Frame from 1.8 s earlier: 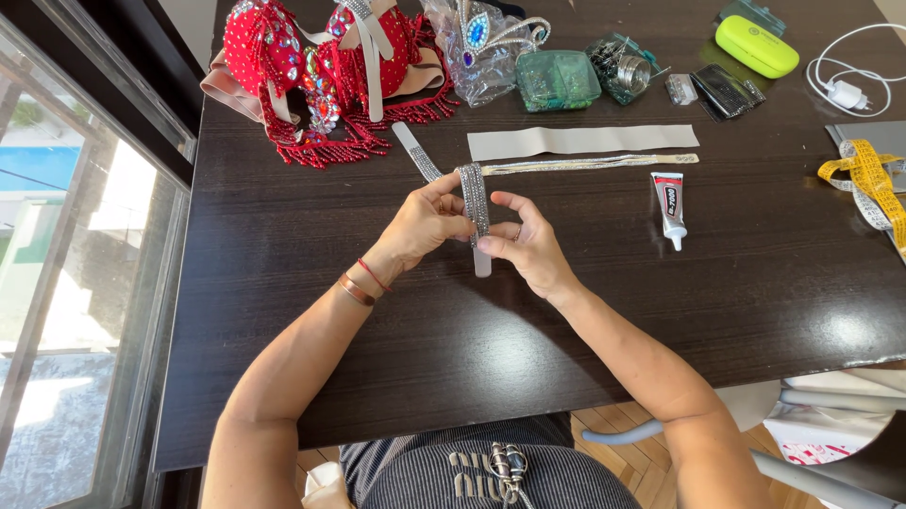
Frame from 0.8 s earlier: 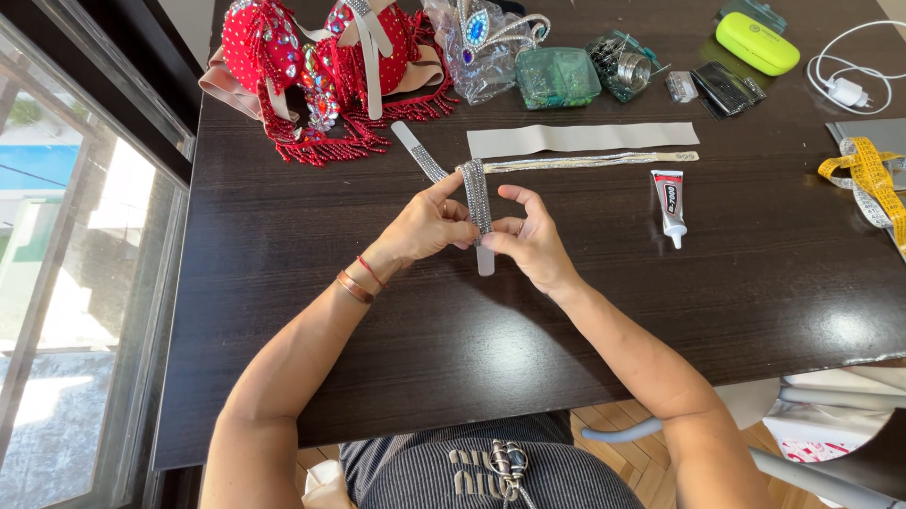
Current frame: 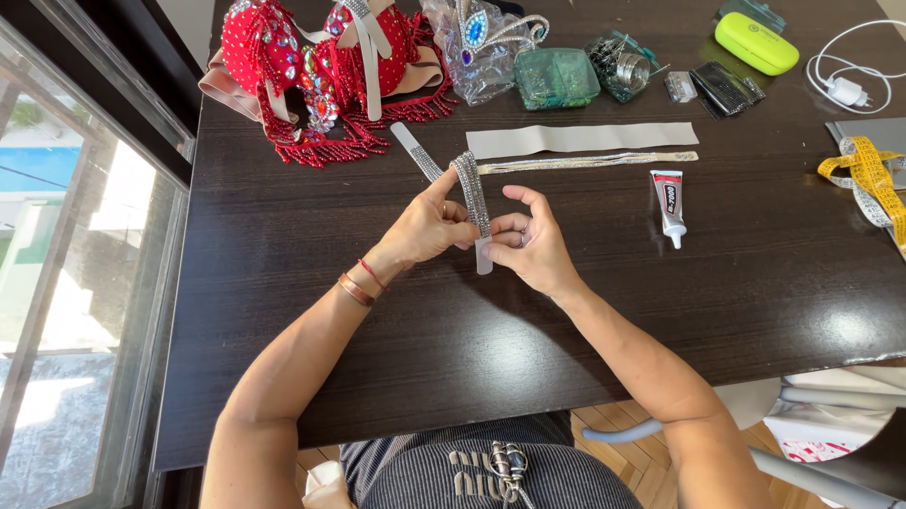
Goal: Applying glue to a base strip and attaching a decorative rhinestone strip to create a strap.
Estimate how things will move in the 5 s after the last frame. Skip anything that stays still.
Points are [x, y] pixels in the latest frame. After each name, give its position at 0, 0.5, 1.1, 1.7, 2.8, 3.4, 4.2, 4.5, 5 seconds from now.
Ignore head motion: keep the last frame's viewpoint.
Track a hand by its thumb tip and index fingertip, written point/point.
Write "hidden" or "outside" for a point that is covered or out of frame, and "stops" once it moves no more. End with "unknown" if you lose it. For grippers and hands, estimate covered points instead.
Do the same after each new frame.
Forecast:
silver rhinestone strap with gray ends: [464, 163] [465, 162] [471, 165] [473, 174] [469, 172] [464, 173] [450, 163] stops
left hand: [478, 236]/[465, 165] [478, 224]/[466, 165] [481, 202]/[479, 162] [486, 221]/[488, 170] [475, 186]/[484, 169] [483, 202]/[479, 183] [457, 169]/[459, 157] [461, 176]/[458, 157] [465, 184]/[453, 149]
right hand: [486, 253]/[507, 191] [481, 256]/[505, 192] [472, 244]/[495, 192] [501, 224]/[516, 185] [463, 234]/[458, 220] [466, 239]/[463, 228] [461, 257]/[457, 246] [462, 257]/[458, 246] [465, 240]/[464, 220]

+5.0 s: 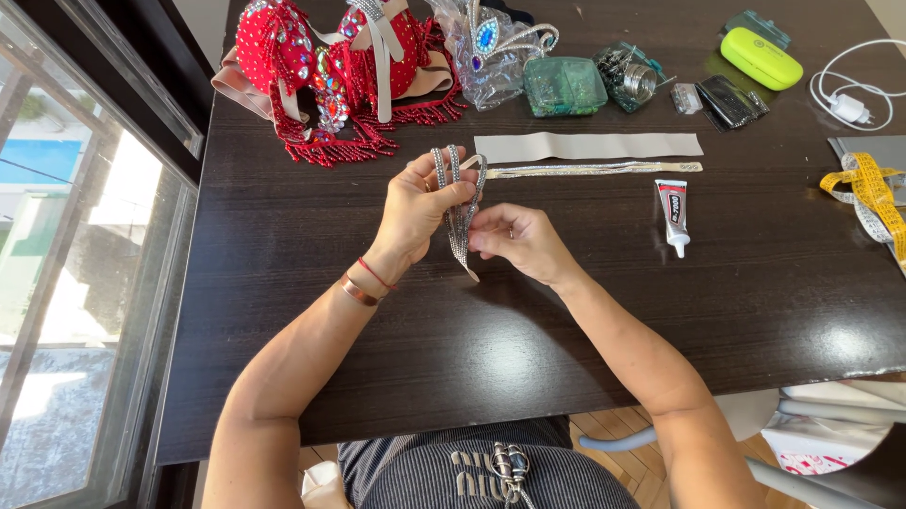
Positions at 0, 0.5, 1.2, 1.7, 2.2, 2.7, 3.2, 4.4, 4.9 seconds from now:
silver rhinestone strap with gray ends: [456, 161] [455, 160] [454, 157] [454, 157] [452, 154] [454, 155] [441, 170] [452, 240] [450, 243]
left hand: [474, 187]/[463, 152] [472, 191]/[459, 144] [477, 193]/[458, 142] [476, 196]/[456, 144] [476, 182]/[457, 142] [465, 165]/[461, 141] [455, 167]/[434, 146] [336, 227]/[333, 211] [455, 287]/[449, 232]
right hand: [472, 243]/[471, 223] [479, 220]/[479, 217] [475, 224]/[478, 216] [476, 223]/[480, 219] [477, 203]/[478, 204] [460, 235]/[458, 211] [496, 263]/[495, 240] [556, 245]/[555, 230] [447, 320]/[462, 230]

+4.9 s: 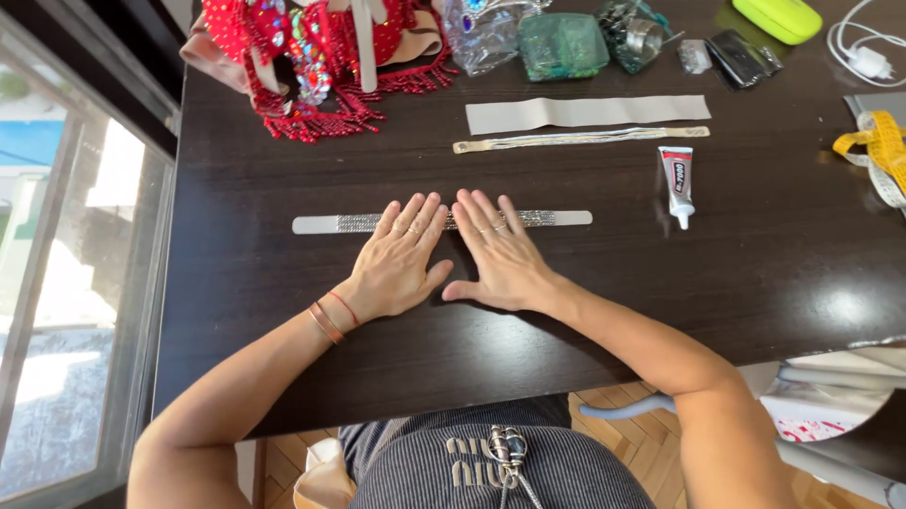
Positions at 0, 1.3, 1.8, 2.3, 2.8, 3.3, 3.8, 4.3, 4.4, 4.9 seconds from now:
silver rhinestone strap with gray ends: [443, 221] [432, 215] [433, 212] [437, 155] [449, 129] [452, 124] [454, 119] [456, 119] [458, 120] [459, 128]
left hand: [449, 266]/[442, 208] [414, 253]/[371, 197] [304, 232]/[299, 219] [294, 158]/[288, 152] [300, 130]/[288, 123] [298, 124]/[288, 118] [297, 121]/[283, 111] [295, 114]/[286, 109] [296, 116]/[284, 110] [298, 127]/[287, 120]
right hand: [441, 301]/[455, 206] [482, 286]/[513, 198] [556, 218]/[555, 202] [585, 149]/[582, 143] [603, 123]/[601, 118] [606, 120]/[605, 116] [613, 118]/[613, 111] stops

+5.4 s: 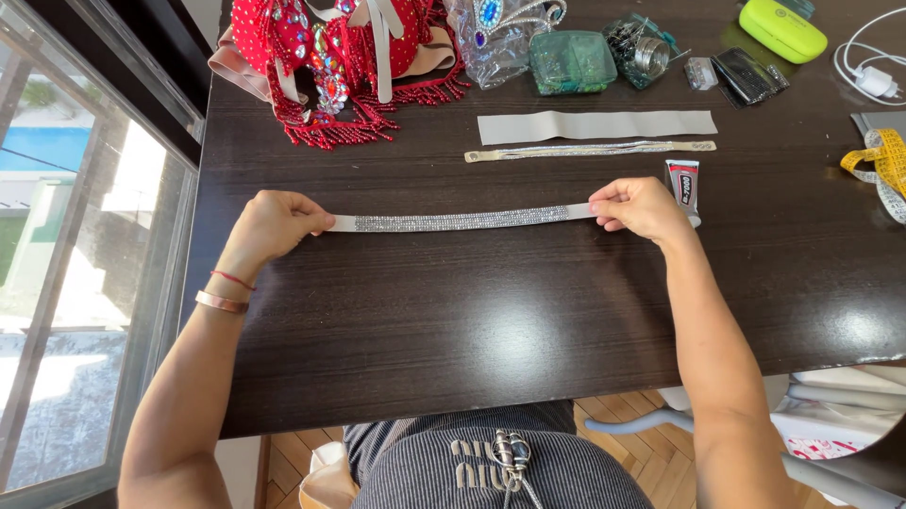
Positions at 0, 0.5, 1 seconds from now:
right hand: [594, 210]/[594, 199] [590, 218]/[598, 204] [615, 185]/[617, 178]

